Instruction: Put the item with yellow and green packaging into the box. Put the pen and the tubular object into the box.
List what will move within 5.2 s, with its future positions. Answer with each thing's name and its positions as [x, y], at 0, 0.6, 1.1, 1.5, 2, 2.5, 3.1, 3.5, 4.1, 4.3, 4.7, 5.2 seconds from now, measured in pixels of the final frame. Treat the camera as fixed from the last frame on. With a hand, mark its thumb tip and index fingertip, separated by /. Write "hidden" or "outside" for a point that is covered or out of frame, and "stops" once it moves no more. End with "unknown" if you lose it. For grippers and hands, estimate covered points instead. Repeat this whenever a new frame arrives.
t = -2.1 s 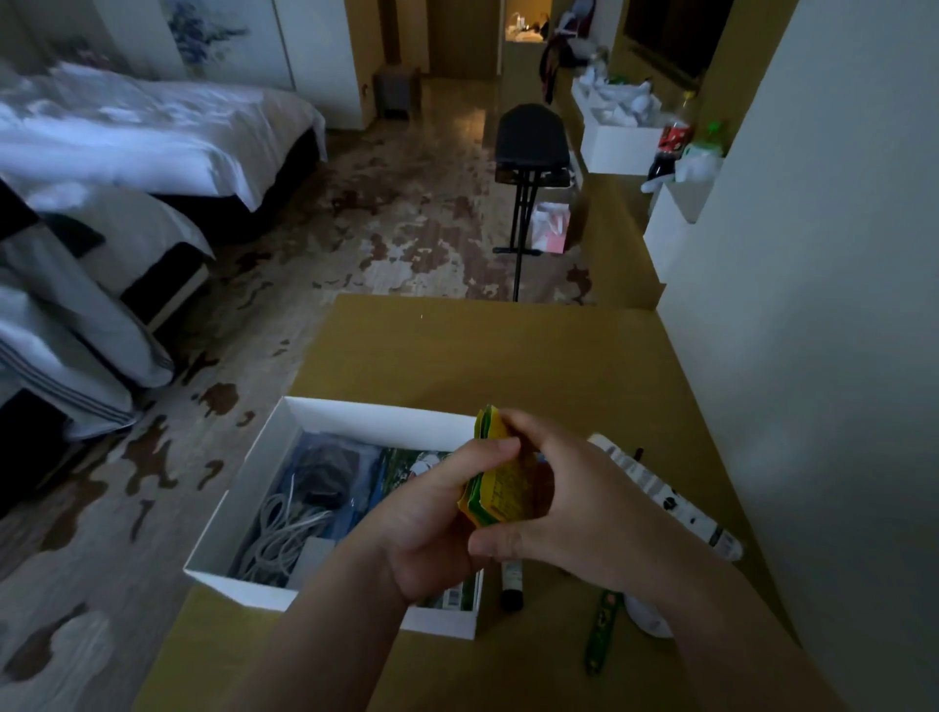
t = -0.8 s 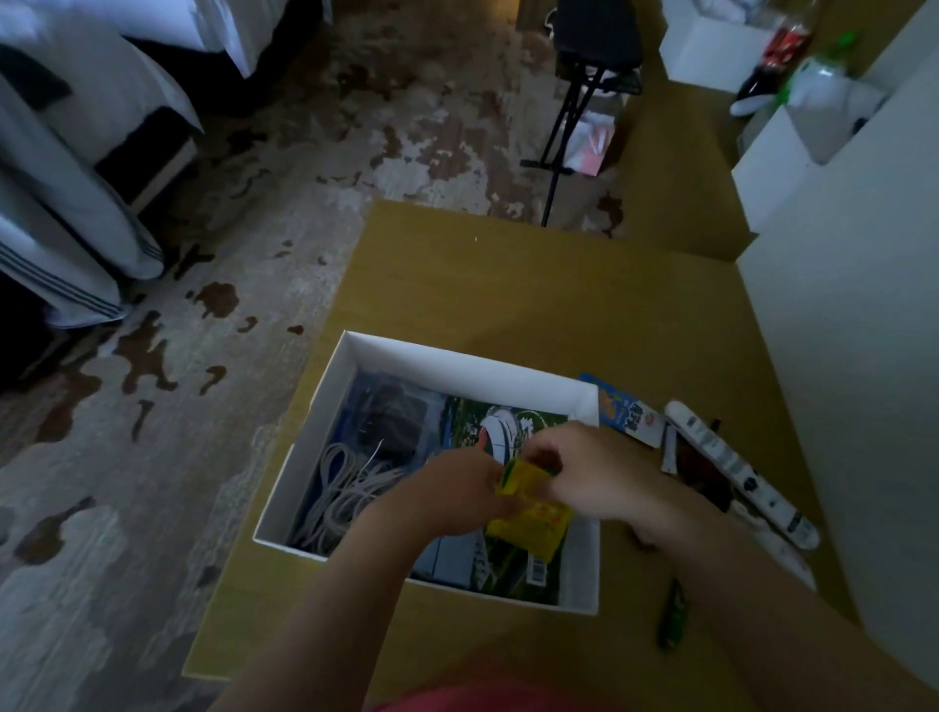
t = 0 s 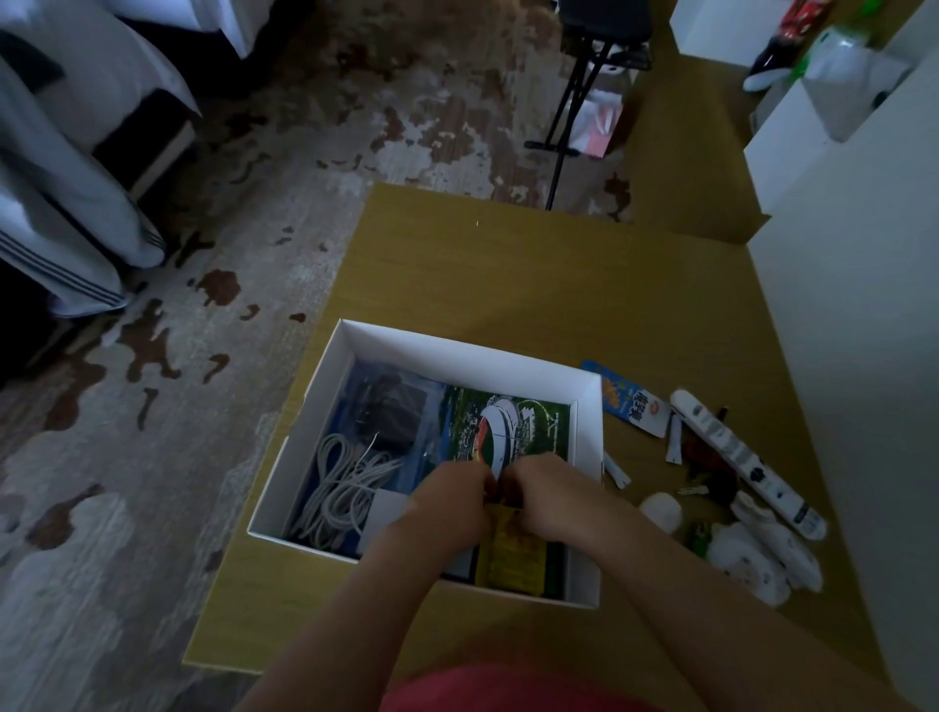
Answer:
white tube with black cap: [601, 543] [601, 543] [601, 543] [601, 543] [603, 489] [632, 490] [539, 483] [565, 521] [558, 533] [555, 541] stops
green pen: [698, 540] [698, 540] [698, 540] [698, 540] [764, 578] [838, 584] [726, 513] [712, 509] [704, 492] [653, 437] [471, 427] [481, 484]
left hand: [483, 502]/[491, 497] [486, 506]/[500, 487] [502, 501]/[508, 485] [609, 462]/[621, 448] [657, 526]/[638, 496] [637, 526]/[615, 449] [540, 440]/[555, 457] [573, 481]/[564, 477] [576, 488]/[563, 490] [549, 458]/[549, 452] [428, 432]/[436, 419] [452, 476]/[463, 472]
right hand: [516, 517]/[497, 495] [530, 522]/[515, 503] [525, 500]/[513, 487] [691, 520]/[686, 532] [687, 578]/[688, 579] [738, 537]/[744, 535] [666, 469]/[655, 477] [671, 471]/[658, 483] [672, 466]/[664, 484] [623, 418]/[614, 404] [496, 436]/[487, 423] [499, 478]/[486, 474]

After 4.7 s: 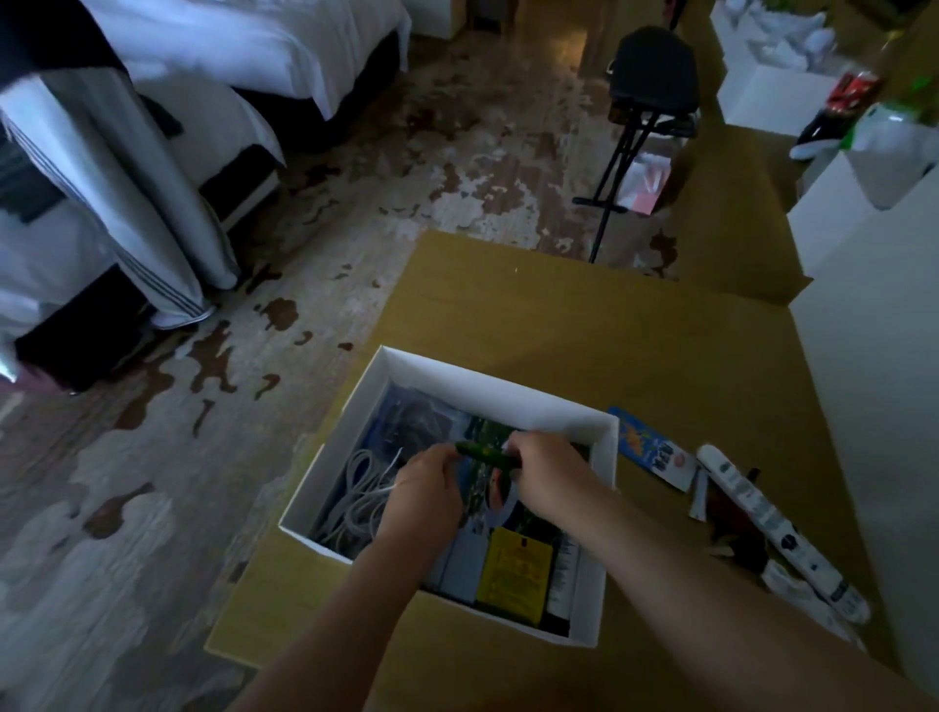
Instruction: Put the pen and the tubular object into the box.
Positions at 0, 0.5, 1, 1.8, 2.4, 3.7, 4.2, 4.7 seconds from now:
green pen: [490, 455] [494, 512] [497, 467] [515, 431] [531, 433] stops
small toothpaste tube with red cap: [632, 511] [632, 511] [632, 511] [632, 511] [632, 511] [658, 530] [683, 484] [523, 463]
small toothpaste tube with red cap: [698, 495] [698, 495] [698, 495] [698, 495] hidden [695, 511] [712, 482] [540, 472]
left hand: [449, 456]/[459, 445] [468, 503]/[480, 501] [469, 488]/[483, 444] [473, 496]/[497, 498] [584, 442]/[600, 437] [669, 549]/[657, 541] [699, 500]/[703, 496] [546, 464]/[553, 477]
right hand: [514, 468]/[507, 455] [513, 510]/[501, 505] [508, 468]/[505, 457] [541, 439]/[524, 432] [680, 420]/[674, 423] [703, 507]/[703, 513] [705, 467]/[700, 459] [550, 462]/[543, 461]

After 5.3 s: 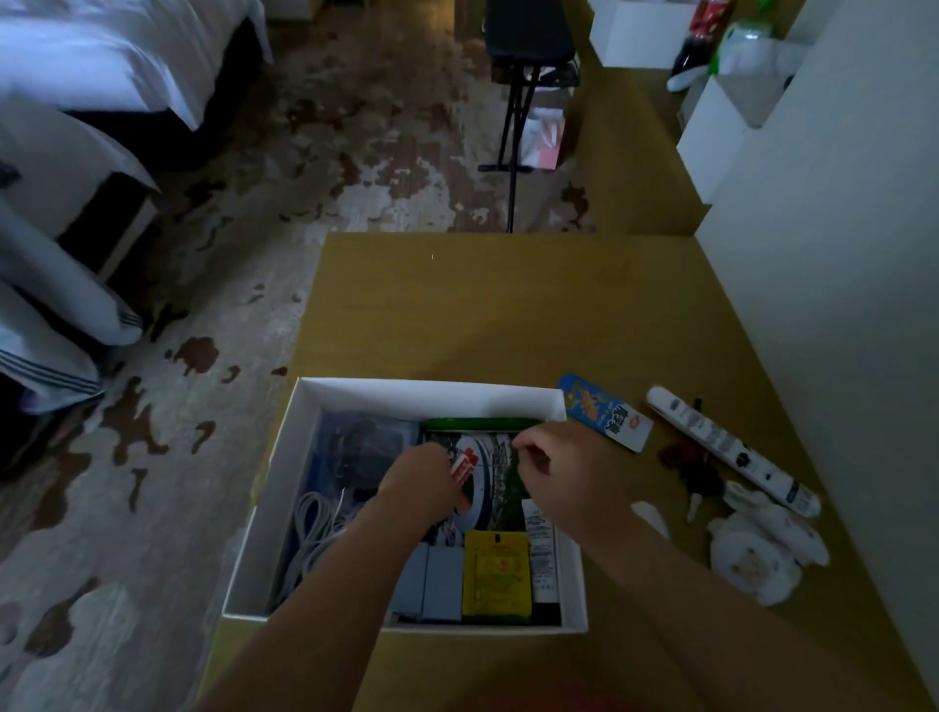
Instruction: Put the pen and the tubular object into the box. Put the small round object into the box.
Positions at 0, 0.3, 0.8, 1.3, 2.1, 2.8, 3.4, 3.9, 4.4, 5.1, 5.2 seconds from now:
small toothpaste tube with red cap: [459, 465] [482, 510] [485, 514] [479, 527] [466, 533] stops
small toothpaste tube with red cap: [468, 468] [485, 501] [488, 503] [480, 518] [467, 521] stops
small white rounded case: [648, 520] [648, 520] [648, 520] [648, 520] [665, 552] [706, 564] [711, 532] [458, 491] [455, 471] [460, 489] [460, 489]
round white bear-print pouch: [761, 548] [761, 548] [761, 548] [761, 548] [761, 548] [759, 553] [739, 519] [573, 424] [507, 425] [512, 439] [517, 450]
left hand: [460, 489]/[446, 491] [465, 504]/[458, 500] [472, 492]/[466, 487] [458, 509]/[452, 513] [666, 509]/[673, 491] [720, 545]/[708, 545] [729, 536]/[708, 516] [462, 488]/[447, 462] [449, 468]/[452, 441] [493, 415]/[461, 398] [496, 423]/[486, 409]
right hand: [522, 448]/[512, 444] [524, 451]/[515, 446] [526, 452]/[515, 447] [525, 451]/[516, 447] [648, 558]/[658, 522] [728, 567]/[758, 504] [734, 491]/[733, 482] [559, 415]/[580, 379] [503, 444]/[508, 415] [503, 426]/[514, 398] [506, 429]/[513, 407]

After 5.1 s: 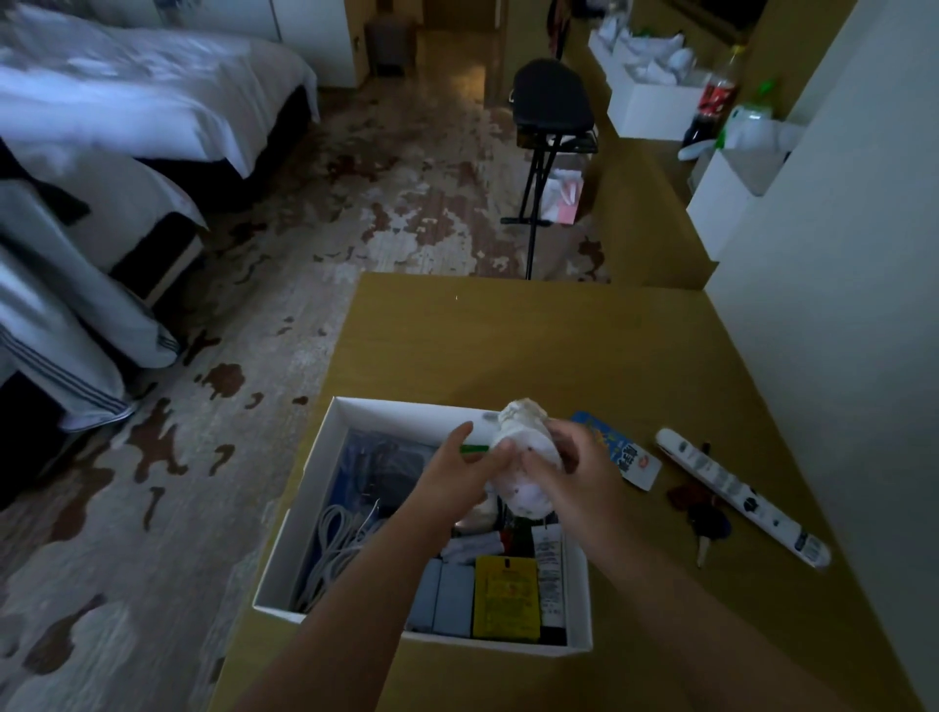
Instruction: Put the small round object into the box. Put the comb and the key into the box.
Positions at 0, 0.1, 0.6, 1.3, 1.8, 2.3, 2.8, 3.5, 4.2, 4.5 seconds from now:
round white bear-print pouch: [525, 461] [529, 471] [518, 493] [532, 490] [524, 484] stops
black comb: [591, 523] [591, 523] [591, 523] [591, 523] [591, 523] [577, 477] [616, 506] [582, 468] [436, 484] [434, 514]
keys with brown tag: [701, 515] [701, 515] [701, 515] [701, 515] [701, 510] [705, 568] [709, 579] [727, 545] [533, 510] [527, 515]
left hand: [509, 438]/[480, 425] [511, 446]/[502, 435] [505, 462]/[498, 445] [533, 456]/[521, 438] [649, 459]/[659, 448] [592, 529]/[573, 494] [599, 550]/[591, 541] [572, 526]/[580, 517] [415, 535]/[418, 535] [420, 540]/[412, 541]
right hand: [518, 446]/[529, 423] [520, 450]/[528, 432] [576, 449]/[575, 433] [563, 463]/[567, 468] [675, 548]/[687, 507] [699, 572]/[704, 536] [709, 549]/[706, 558] [718, 487]/[705, 491] [514, 471]/[509, 470] [507, 482]/[501, 477]

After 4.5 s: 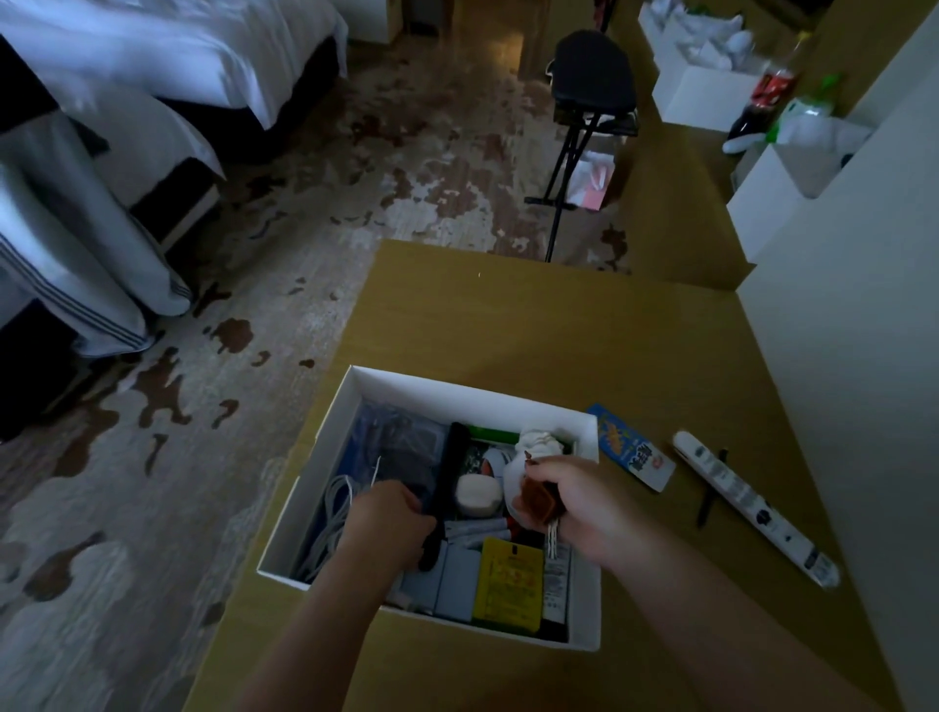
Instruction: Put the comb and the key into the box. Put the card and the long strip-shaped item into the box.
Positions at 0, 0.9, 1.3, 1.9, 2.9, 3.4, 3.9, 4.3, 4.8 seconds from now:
black comb: [445, 495] [450, 511] [446, 530] [440, 560] stops
keys with brown tag: [541, 506] [486, 527] [497, 530] stops
blue and white snack packet: [632, 448] [632, 448] [632, 448] [634, 447] [615, 481] [615, 538] [546, 529] [478, 511] [428, 470]
long white strip-shaped package: [757, 508] [757, 508] [757, 508] [756, 506] [764, 547] [697, 528] [704, 547] [659, 488] [558, 467]
black pencil: [712, 489] [712, 489] [712, 489] [712, 489] [712, 489] [699, 489] [684, 488] [622, 433] [517, 424]
left hand: [429, 520]/[421, 520] [444, 518]/[437, 507] [526, 461]/[529, 454] [657, 489]/[673, 468] [637, 480]/[623, 471] [667, 524]/[664, 513] [589, 516]/[581, 509] [499, 511]/[501, 496] [429, 473]/[431, 454]
right hand: [524, 471]/[518, 465] [501, 506]/[485, 489] [658, 509]/[662, 486] [747, 513]/[752, 487] [745, 532]/[763, 524] [683, 507]/[688, 501] [670, 514]/[667, 520] [619, 466]/[613, 467] [521, 451]/[524, 434]

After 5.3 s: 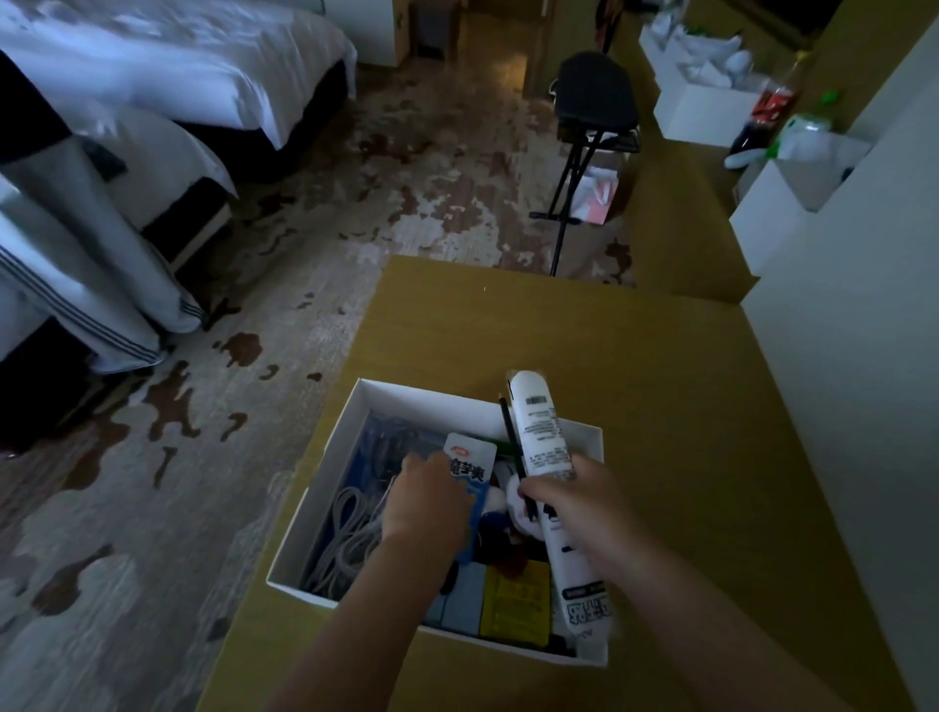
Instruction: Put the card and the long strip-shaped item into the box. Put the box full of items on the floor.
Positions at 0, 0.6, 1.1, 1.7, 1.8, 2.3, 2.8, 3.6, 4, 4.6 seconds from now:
white cardboard box: [446, 520] [446, 520] [446, 520] [446, 520] [446, 520] [446, 520] [449, 529] [458, 521] [465, 533] [239, 556]
long white strip-shaped package: [559, 506] [535, 490] [475, 441] [464, 440] stops
black pencil: [516, 455] [425, 419] [357, 436] [446, 419] [479, 461] [467, 514] [456, 560] stops
left hand: [461, 476]/[448, 468] [424, 442]/[433, 476] [345, 473]/[364, 480] [427, 455]/[431, 452] [443, 475]/[452, 474] [457, 537]/[465, 526] [371, 414]/[370, 378] [335, 466]/[332, 456] [333, 463]/[323, 464] [41, 566]/[48, 563]
right hand: [521, 490]/[521, 470] [483, 473]/[511, 435] [455, 441]/[445, 434] [535, 435]/[522, 429] [549, 433]/[539, 423] [558, 430]/[547, 427] [550, 465]/[554, 421] [585, 530]/[583, 531] [578, 534]/[576, 530] [379, 494]/[367, 497]

